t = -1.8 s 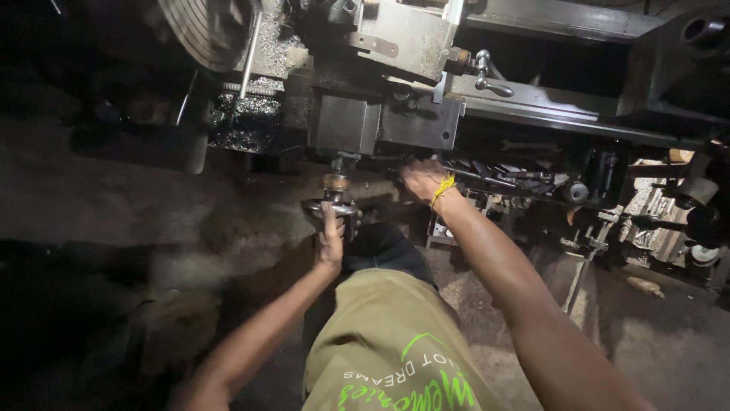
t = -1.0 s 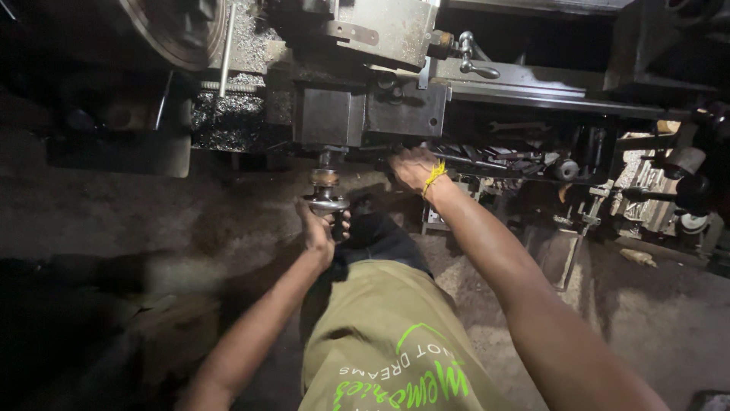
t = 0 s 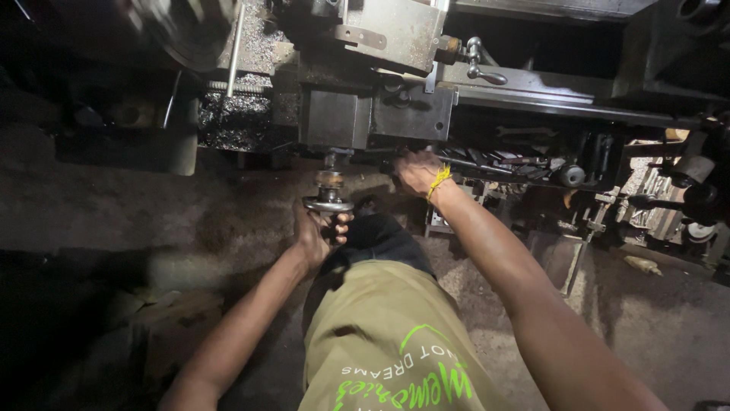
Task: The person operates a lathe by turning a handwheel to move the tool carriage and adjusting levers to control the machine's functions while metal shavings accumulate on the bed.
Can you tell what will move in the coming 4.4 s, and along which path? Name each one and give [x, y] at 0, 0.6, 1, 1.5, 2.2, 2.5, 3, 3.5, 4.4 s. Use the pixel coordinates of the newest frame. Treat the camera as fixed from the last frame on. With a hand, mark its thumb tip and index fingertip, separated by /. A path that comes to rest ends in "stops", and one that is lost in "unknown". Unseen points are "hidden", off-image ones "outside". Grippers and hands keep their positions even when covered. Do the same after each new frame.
left hand: [299, 196]/[346, 208] [309, 197]/[347, 215] [319, 198]/[346, 215] [315, 195]/[344, 215] [334, 216]/[316, 194] [325, 218]/[318, 196] [326, 221]/[327, 199] [358, 208]/[358, 205] [366, 217]/[364, 214]

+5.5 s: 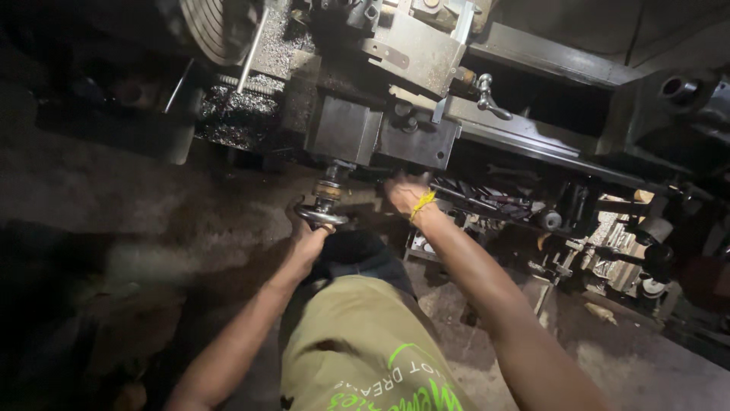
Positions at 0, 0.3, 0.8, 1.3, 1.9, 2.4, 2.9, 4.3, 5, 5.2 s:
left hand: [331, 226]/[298, 199] [326, 231]/[314, 208] [325, 233]/[332, 226] [340, 226]/[296, 200] [333, 226]/[301, 200] [319, 236]/[309, 205] [311, 233]/[310, 209] [305, 217]/[306, 201] [305, 219]/[310, 206] [305, 218]/[309, 207]

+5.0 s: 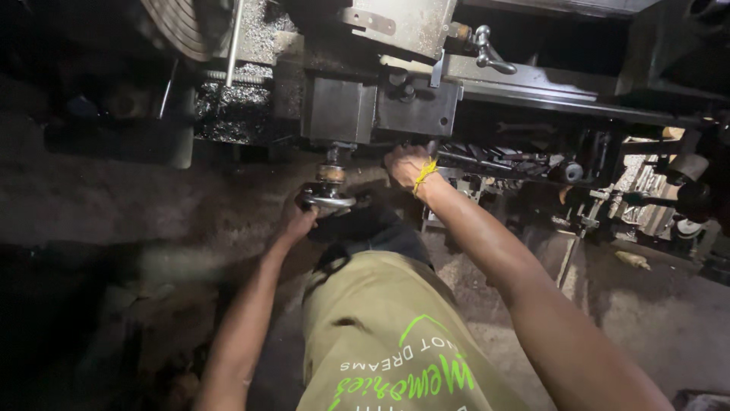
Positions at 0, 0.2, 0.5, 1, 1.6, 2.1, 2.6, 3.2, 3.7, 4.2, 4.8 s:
shiny steel handwheel: [328, 200] [329, 198] [330, 199] [337, 200] [339, 211] [340, 213] [336, 209] [327, 198] stops
left hand: [317, 204]/[320, 191] [317, 203]/[319, 191] [322, 201]/[324, 189] [330, 206]/[339, 192] [336, 217]/[339, 218] [346, 224]/[347, 225] [355, 218]/[329, 193] [338, 193]/[343, 194] [332, 181]/[335, 182] [347, 187]/[345, 195] [341, 190]/[343, 195]
right hand: [396, 168]/[395, 163] [396, 169]/[395, 163] [397, 167]/[396, 162] [401, 166]/[401, 163] [408, 182]/[406, 178] [406, 182]/[408, 179] [405, 179]/[404, 175] [395, 169]/[394, 163] [386, 162]/[386, 157] [398, 161]/[397, 160] [398, 163]/[393, 156]

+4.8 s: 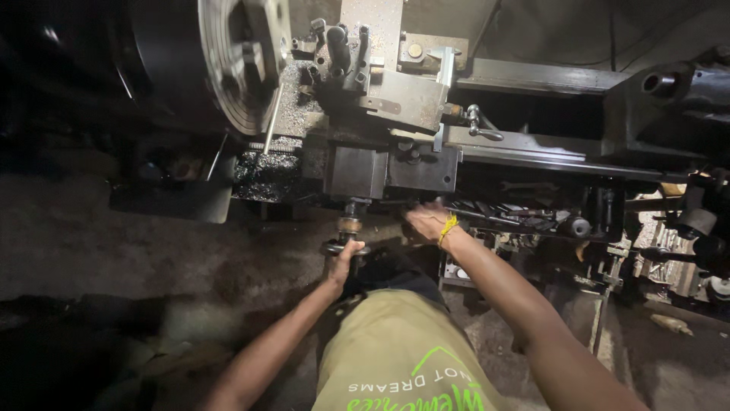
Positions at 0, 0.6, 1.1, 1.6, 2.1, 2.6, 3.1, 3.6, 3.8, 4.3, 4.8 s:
shiny steel handwheel: [346, 248] [347, 249] [347, 252] [341, 253] [337, 253] [333, 257] [339, 251] [349, 247] [350, 250] [347, 255] [345, 257]
left hand: [357, 244]/[359, 249] [347, 244]/[365, 251] [336, 242]/[362, 248] [325, 239]/[360, 247] [317, 237]/[353, 245] [314, 255]/[353, 264] [314, 244]/[354, 255] [337, 241]/[343, 249] [334, 242]/[343, 252] [371, 258]/[359, 269] [367, 266]/[369, 264]
right hand: [411, 220]/[406, 213] [412, 223]/[407, 213] [410, 241]/[413, 225] [410, 235]/[415, 225] [402, 240]/[404, 224] [396, 234]/[396, 228] [402, 238]/[408, 226] [422, 234]/[434, 225] [421, 229]/[427, 225] [418, 234]/[421, 227] [417, 243]/[418, 226]

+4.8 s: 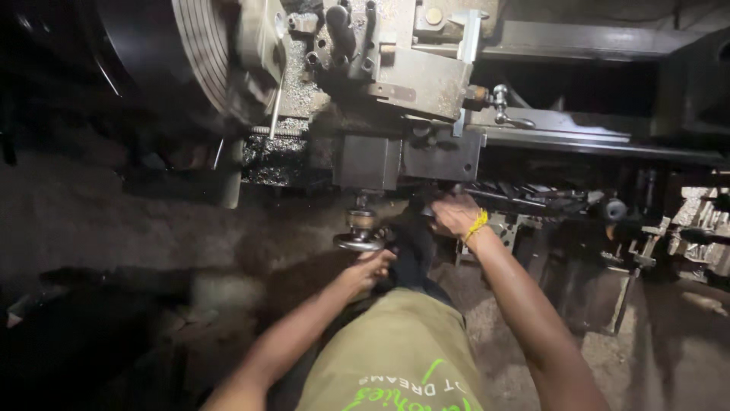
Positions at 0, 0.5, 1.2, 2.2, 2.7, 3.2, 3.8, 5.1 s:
left hand: [381, 250]/[384, 248] [396, 266]/[404, 260] [383, 266]/[380, 261] [351, 233]/[381, 242] [347, 228]/[377, 245] [332, 225]/[370, 241] [333, 222]/[356, 240] [344, 224]/[354, 230]
right hand: [434, 225]/[436, 207] [437, 220]/[438, 218] [430, 210]/[431, 210] [424, 203]/[425, 200] stops

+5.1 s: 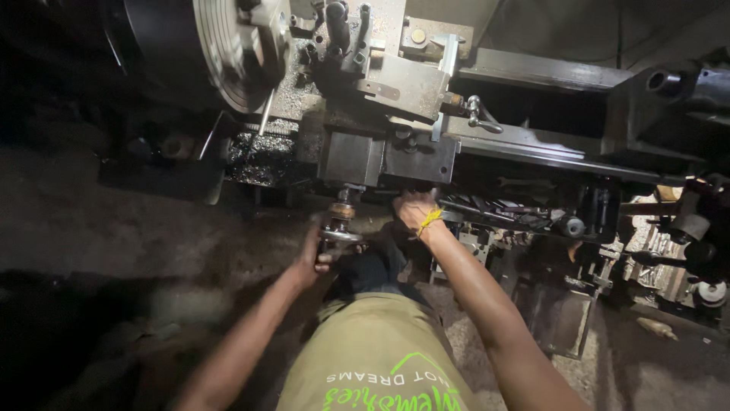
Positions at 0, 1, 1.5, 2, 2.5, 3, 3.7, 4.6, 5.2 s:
left hand: [324, 226]/[333, 233] [330, 241]/[331, 226] [333, 244]/[335, 235] [333, 241]/[327, 232] [332, 237]/[332, 225] [343, 234]/[342, 223] [350, 242]/[352, 240] [346, 232]/[344, 235] [350, 228]/[345, 233]

